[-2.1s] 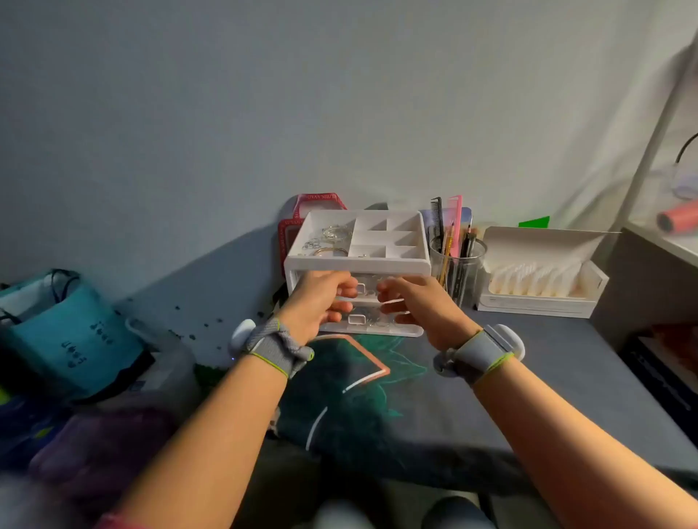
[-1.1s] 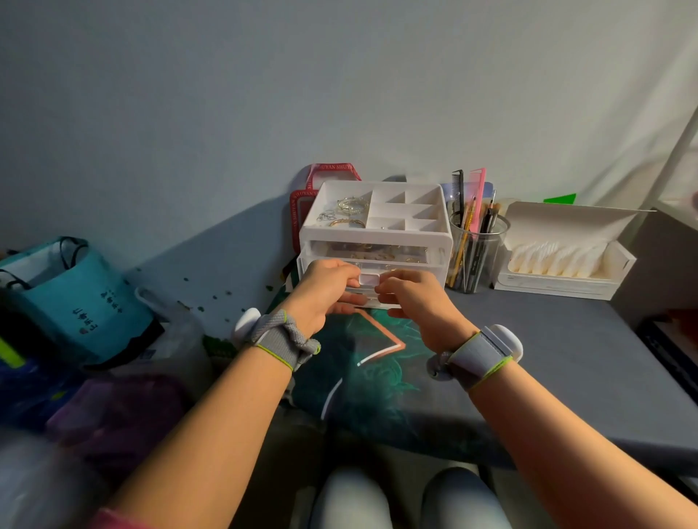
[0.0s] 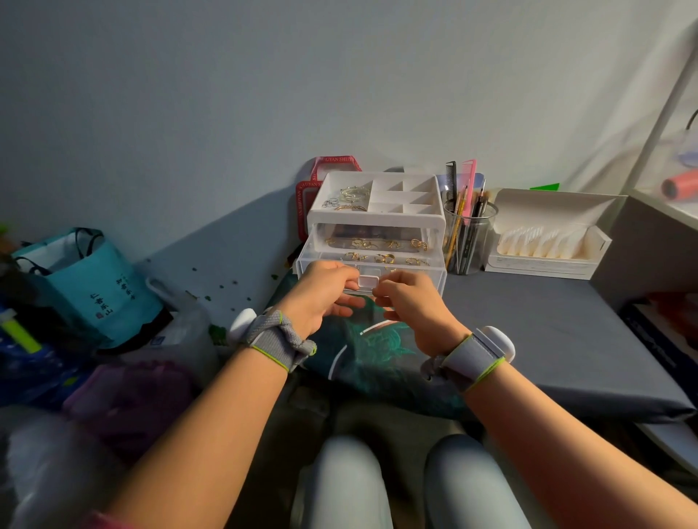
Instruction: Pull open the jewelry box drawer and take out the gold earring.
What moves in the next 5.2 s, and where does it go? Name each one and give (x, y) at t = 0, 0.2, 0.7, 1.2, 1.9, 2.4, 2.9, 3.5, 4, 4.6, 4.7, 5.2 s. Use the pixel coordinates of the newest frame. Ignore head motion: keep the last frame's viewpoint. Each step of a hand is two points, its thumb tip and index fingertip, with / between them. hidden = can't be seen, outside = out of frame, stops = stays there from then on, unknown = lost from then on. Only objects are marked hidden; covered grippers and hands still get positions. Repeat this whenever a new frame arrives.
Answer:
small gold hoop earring: hidden hidden hidden hidden hidden hidden hidden hidden hidden (404, 215) (409, 208) (422, 207)
small gold hoop earring: hidden hidden hidden hidden hidden hidden hidden (394, 237) (403, 227) (421, 211) (425, 209) (439, 209)
left hand: (358, 273)/(361, 278) (355, 274)/(360, 278) (366, 247)/(370, 253) (372, 234)/(383, 237) (381, 261)/(387, 249) (380, 264)/(380, 253) (381, 264)/(378, 256) (377, 259)/(376, 250) (373, 262)/(372, 256) (399, 225)/(400, 223) (402, 216)/(406, 215) (418, 216)/(421, 208)
right hand: (380, 288)/(372, 286) (383, 291)/(373, 289) (404, 254)/(399, 262) (401, 224)/(399, 232) (391, 256)/(392, 255) (394, 261)/(393, 258) (389, 253)/(389, 254) (396, 237)/(398, 239) (405, 229)/(405, 232) (420, 214)/(419, 217) (423, 215)/(423, 216) (434, 216)/(432, 211)

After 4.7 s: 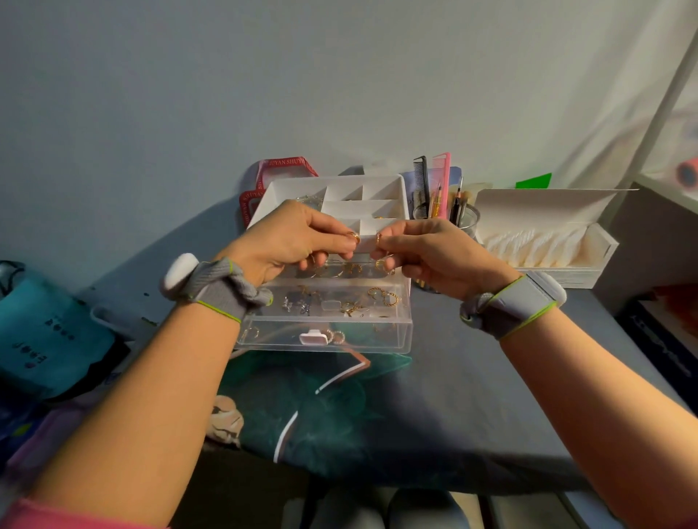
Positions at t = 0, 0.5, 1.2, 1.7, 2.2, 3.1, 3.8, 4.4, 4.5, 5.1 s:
small gold hoop earring: (357, 238) (372, 238) (399, 250) (457, 256) (487, 295) hidden (481, 321) (471, 321) stops
small gold hoop earring: (378, 238) (397, 239) (418, 246) (471, 264) (501, 298) (492, 325) (492, 323) stops
left hand: (353, 245)/(358, 242) (372, 245)/(376, 235) (398, 252)/(406, 242) (449, 257)/(451, 253) (482, 294)/(482, 294) (465, 316)/(472, 313) (463, 309)/(472, 308) (476, 256)/(486, 263) (472, 244)/(480, 254) (396, 237)/(403, 240)
right hand: (380, 242)/(379, 244) (394, 243)/(389, 238) (416, 251)/(407, 245) (463, 261)/(466, 258) (500, 300)/(500, 297) (493, 319)/(489, 317) (493, 313)/(484, 309) (501, 272)/(497, 271) (497, 264)/(491, 262) (420, 244)/(414, 240)

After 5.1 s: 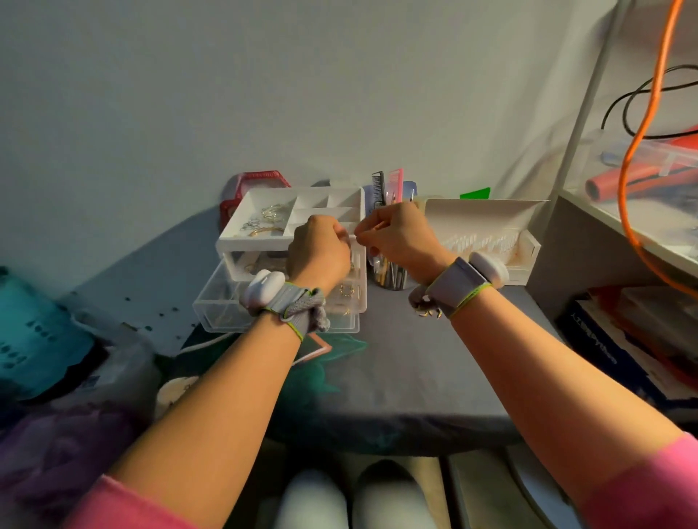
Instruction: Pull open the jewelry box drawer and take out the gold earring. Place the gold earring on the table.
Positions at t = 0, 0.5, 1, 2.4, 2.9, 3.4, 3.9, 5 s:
thin gold hoop earring: hidden hidden hidden hidden hidden (326, 238) (381, 232) (483, 270)
thin gold hoop earring: hidden hidden hidden hidden hidden (332, 236) (389, 230) (491, 270)
left hand: (345, 235)/(351, 237) (296, 266)/(308, 264) (302, 292)/(303, 282) (304, 293)/(305, 296) (311, 270)/(315, 270) (324, 237)/(328, 232) (371, 239)/(376, 231) (471, 268)/(481, 258)
right hand: (363, 239)/(359, 237) (320, 255)/(316, 255) (319, 279)/(313, 277) (326, 299)/(332, 294) (317, 271)/(322, 275) (338, 240)/(339, 238) (392, 231)/(395, 228) (482, 269)/(486, 257)

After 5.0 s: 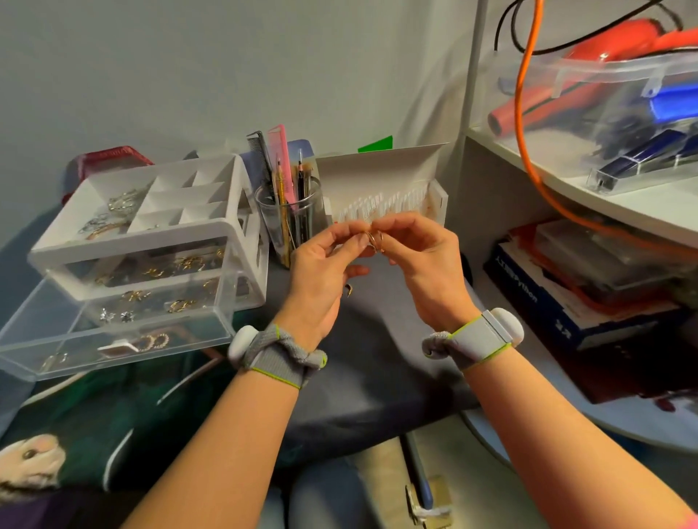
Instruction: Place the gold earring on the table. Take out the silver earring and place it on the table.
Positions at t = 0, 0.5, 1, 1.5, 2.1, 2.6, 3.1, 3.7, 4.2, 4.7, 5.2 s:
thin gold hoop earring: (372, 240) (380, 240) (374, 263) (376, 284) (380, 287) stops
thin gold hoop earring: (378, 240) (387, 241) (386, 261) (396, 280) (389, 282) (392, 287) stops
left hand: (363, 239)/(369, 226) (371, 241)/(375, 230) (364, 259)/(368, 258) (364, 274)/(374, 279) (373, 277)/(377, 278) (370, 267)/(378, 271) (342, 230)/(347, 242) (220, 238)/(229, 252) (144, 267)/(145, 275) (165, 282)/(163, 278) (181, 289)/(187, 281)
right hand: (374, 238)/(375, 223) (380, 239)/(387, 223) (395, 260)/(399, 247) (399, 276)/(406, 267) (394, 277)/(398, 272) (395, 269)/(393, 265) (371, 233)/(367, 232) (267, 225)/(259, 222) (171, 258)/(162, 259) (184, 264)/(174, 264) (193, 268)/(199, 267)

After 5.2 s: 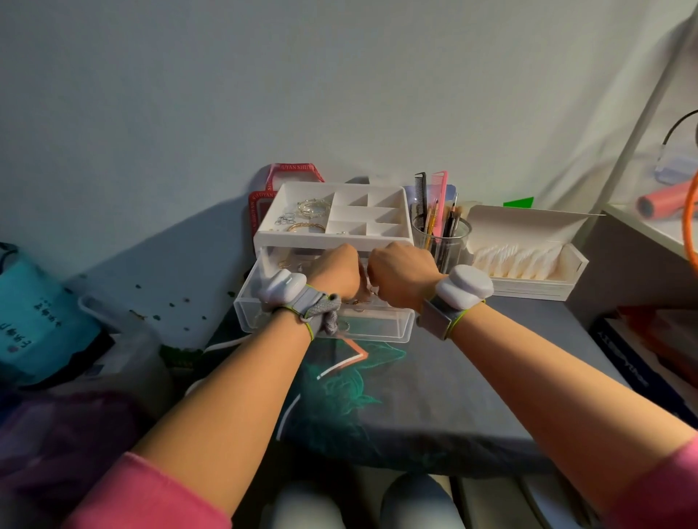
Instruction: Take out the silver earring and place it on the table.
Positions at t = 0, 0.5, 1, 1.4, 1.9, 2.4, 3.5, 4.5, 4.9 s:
silvery hoop earring: hidden hidden hidden hidden (352, 276) (401, 258) (527, 286) (528, 294) (524, 294)
silvery hoop earring: hidden hidden hidden hidden (361, 284) (408, 258) (532, 287) (532, 295) (536, 295)
left hand: (356, 288)/(358, 283) (346, 292)/(346, 287) (345, 287)/(346, 288) (333, 284)/(338, 287) (346, 273)/(350, 273) (386, 259)/(403, 261) (512, 283)/(534, 279) (516, 290)/(533, 285) (517, 290)/(512, 275)
right hand: (379, 274)/(376, 273) (375, 278)/(368, 271) (363, 281)/(362, 280) (361, 288)/(361, 284) (365, 276)/(364, 274) (415, 254)/(409, 254) (539, 288)/(530, 275) (534, 293)/(530, 284) (535, 295)/(528, 288)

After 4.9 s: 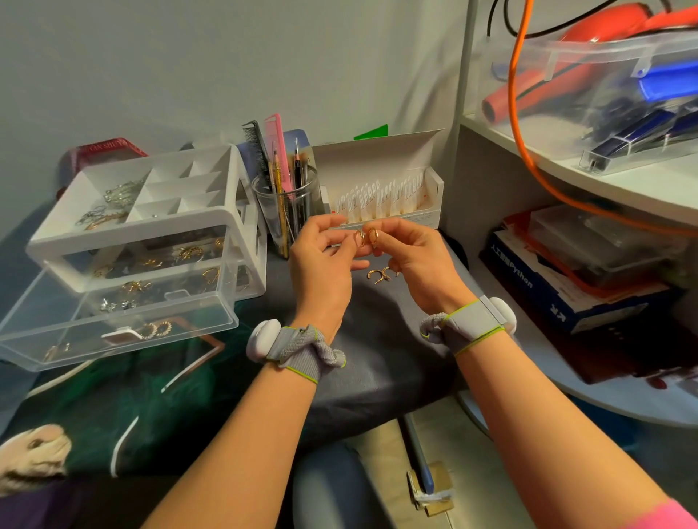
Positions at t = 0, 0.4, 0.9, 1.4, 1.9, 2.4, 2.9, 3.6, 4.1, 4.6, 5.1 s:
silvery hoop earring: (360, 237) (367, 236) (361, 243) (361, 241) (363, 238) (391, 247) (417, 260) (417, 264) (418, 265) hidden hidden
silvery hoop earring: (373, 235) (379, 234) (382, 236) (372, 241) (377, 243) (411, 251) (429, 261) stops
left hand: (352, 234)/(343, 219) (357, 237)/(328, 216) (358, 239)/(333, 224) (356, 242)/(332, 228) (354, 245)/(333, 230) (383, 249)/(373, 236) (408, 258)/(403, 244) (410, 256)/(400, 244) (393, 232)/(390, 224) (317, 207)/(316, 200) (190, 235)/(190, 234)
right hand: (373, 234)/(363, 229) (375, 232)/(370, 232) (379, 238)/(369, 231) (378, 240)/(375, 238) (384, 243)/(382, 241) (413, 247)/(412, 251) (429, 258)/(430, 259) (434, 255)/(434, 255) (417, 226)/(412, 231) (346, 202)/(339, 204) (232, 221)/(230, 223)

